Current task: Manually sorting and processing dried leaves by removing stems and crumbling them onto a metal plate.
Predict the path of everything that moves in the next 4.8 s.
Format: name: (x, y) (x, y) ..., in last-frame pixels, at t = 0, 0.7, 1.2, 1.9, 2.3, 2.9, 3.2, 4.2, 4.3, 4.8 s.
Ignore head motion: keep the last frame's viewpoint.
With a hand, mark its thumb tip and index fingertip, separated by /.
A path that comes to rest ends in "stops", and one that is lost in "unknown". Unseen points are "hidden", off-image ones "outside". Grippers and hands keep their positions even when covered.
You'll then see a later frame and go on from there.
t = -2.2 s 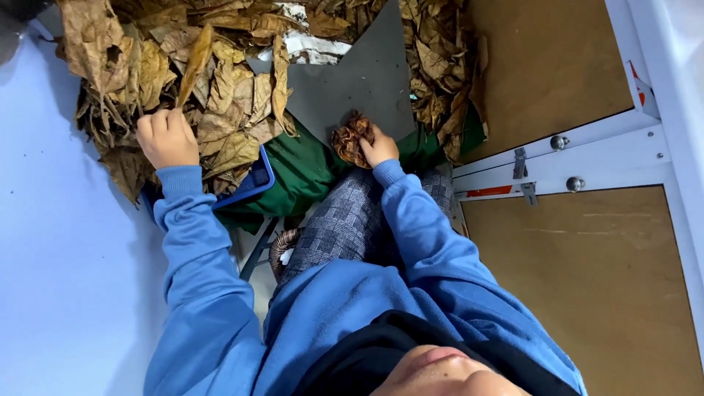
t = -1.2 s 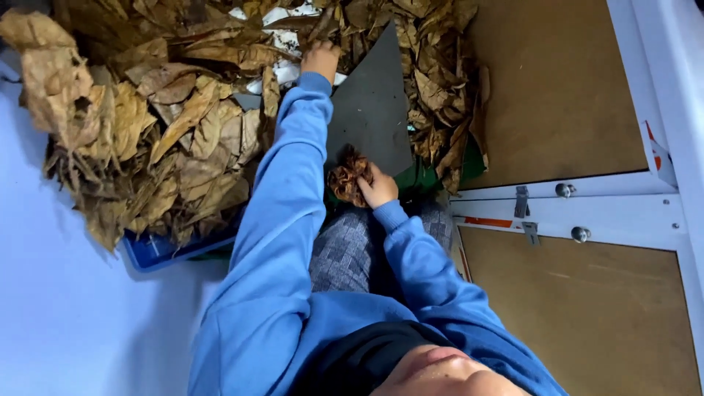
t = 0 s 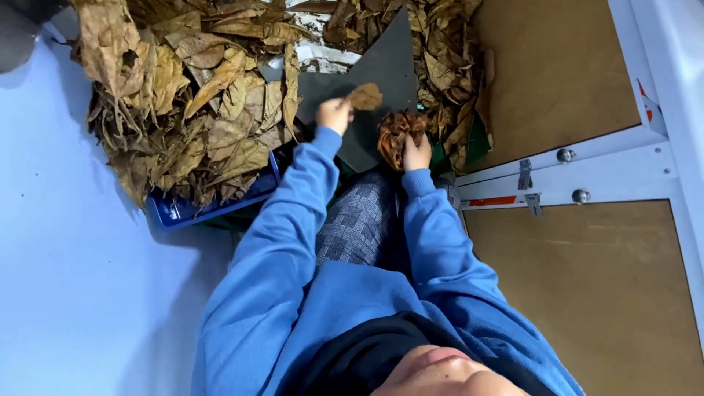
crumpled brown rag: (398, 134) (361, 132) (376, 118) (389, 126) (358, 132) (388, 115) (365, 137) (372, 136) (387, 132) (412, 120)
small oval tan leaf: (364, 97) hidden hidden (364, 121) (364, 122) (362, 124) (361, 125) (359, 127) (365, 121) (354, 97)
left hand: (348, 100)/(350, 103) (348, 134)/(346, 125) (348, 132)/(347, 127) (349, 129)/(348, 126) (341, 122)/(342, 119) (349, 128)/(349, 125) (343, 130)/(346, 123) (347, 131)/(348, 127) (348, 130)/(349, 127) (339, 108)/(339, 104)
right hand: (407, 131)/(413, 125) (371, 135)/(381, 122) (386, 118)/(399, 106) (400, 123)/(413, 113) (367, 131)/(374, 121) (398, 112)/(414, 103) (372, 136)/(381, 127) (384, 135)/(394, 127) (398, 131)/(408, 124) (423, 114)/(437, 109)

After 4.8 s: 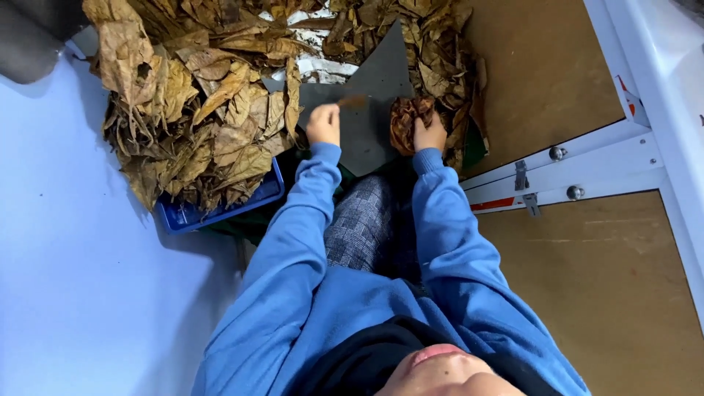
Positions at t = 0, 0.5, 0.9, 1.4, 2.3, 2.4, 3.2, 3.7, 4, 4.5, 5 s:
crumpled brown rag: (408, 122) (358, 133) (382, 116) (373, 130) (367, 135) (378, 133) (378, 135) (359, 142) stops
small oval tan leaf: (352, 101) (354, 112) (355, 121) (356, 121) (351, 131) (355, 129) (357, 129) (281, 84) (203, 93) (203, 97) (198, 97)
left hand: (337, 113)/(338, 108) (342, 137)/(342, 139) (345, 138)/(348, 135) (343, 138)/(347, 135) (343, 141)/(345, 142) (343, 141)/(346, 142) (344, 142)/(345, 142) (269, 113)/(270, 111) (197, 108)/(204, 108) (190, 120)/(196, 123) (312, 115)/(307, 114)
right hand: (418, 116)/(432, 111) (366, 131)/(373, 122) (391, 115)/(401, 108) (384, 132)/(391, 125) (379, 136)/(386, 127) (389, 134)/(397, 126) (388, 135)/(397, 129) (369, 141)/(377, 131) stops

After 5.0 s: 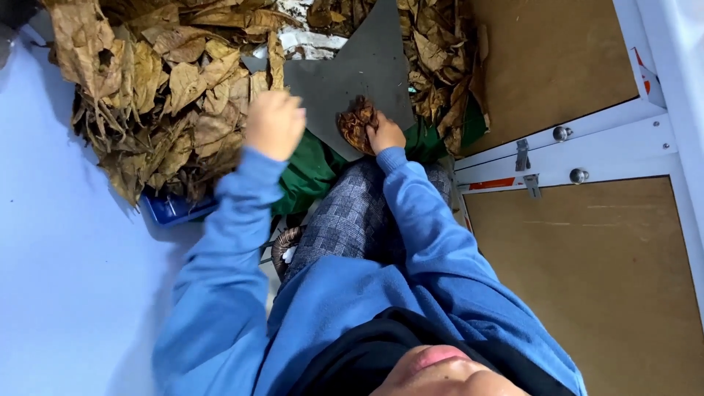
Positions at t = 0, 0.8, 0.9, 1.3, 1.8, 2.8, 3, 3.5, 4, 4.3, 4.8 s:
crumpled brown rag: (355, 124) hidden hidden hidden (358, 130) (357, 125) (381, 104) (341, 114) (374, 99) (418, 81) (345, 109)
slender folded tan leaf: hidden hidden hidden hidden (395, 26) (356, 41) (339, 82) (340, 99) (342, 113) (350, 108) hidden
small brown leaf scrap: hidden hidden hidden hidden hidden (368, 79) (368, 79) (368, 79) (409, 90) hidden hidden
small tan leaf fragment: hidden hidden hidden hidden hidden hidden (347, 52) (353, 62) (358, 71) (361, 76) (361, 76)
left hand: (304, 102)/(299, 101) (420, 66)/(430, 52) (413, 71)/(415, 62) (415, 54)/(414, 49) (380, 35)/(384, 20) (336, 68)/(333, 56) (322, 97)/(321, 89) (324, 121)/(322, 117) (331, 124)/(325, 125) (329, 118)/(323, 122) (319, 119)/(319, 114)
right hand: (369, 126)/(379, 113) (385, 126)/(388, 122) (387, 125)/(390, 119) (378, 126)/(381, 115) (369, 134)/(375, 118) (371, 126)/(377, 113) (390, 99)/(400, 94) (354, 111)/(360, 103) (388, 94)/(396, 89) (425, 83)/(418, 76) (361, 105)/(358, 80)

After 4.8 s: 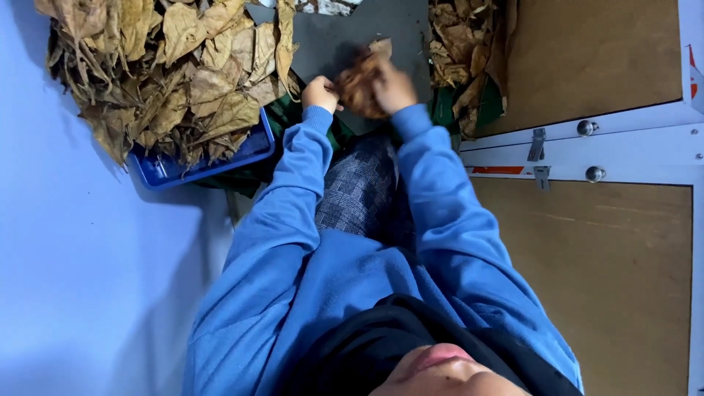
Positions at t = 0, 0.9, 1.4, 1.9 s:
crumpled brown rag: (361, 86) (355, 80) (401, 72) (359, 95)
slender folded tan leaf: hidden hidden (370, 80) (391, 84)
left hand: (332, 94)/(332, 88) (346, 98)/(342, 91) (349, 95)/(346, 93) (342, 95)/(340, 90)
right hand: (379, 83)/(378, 55) (371, 79)/(371, 61) (416, 73)/(424, 55) (373, 93)/(374, 70)

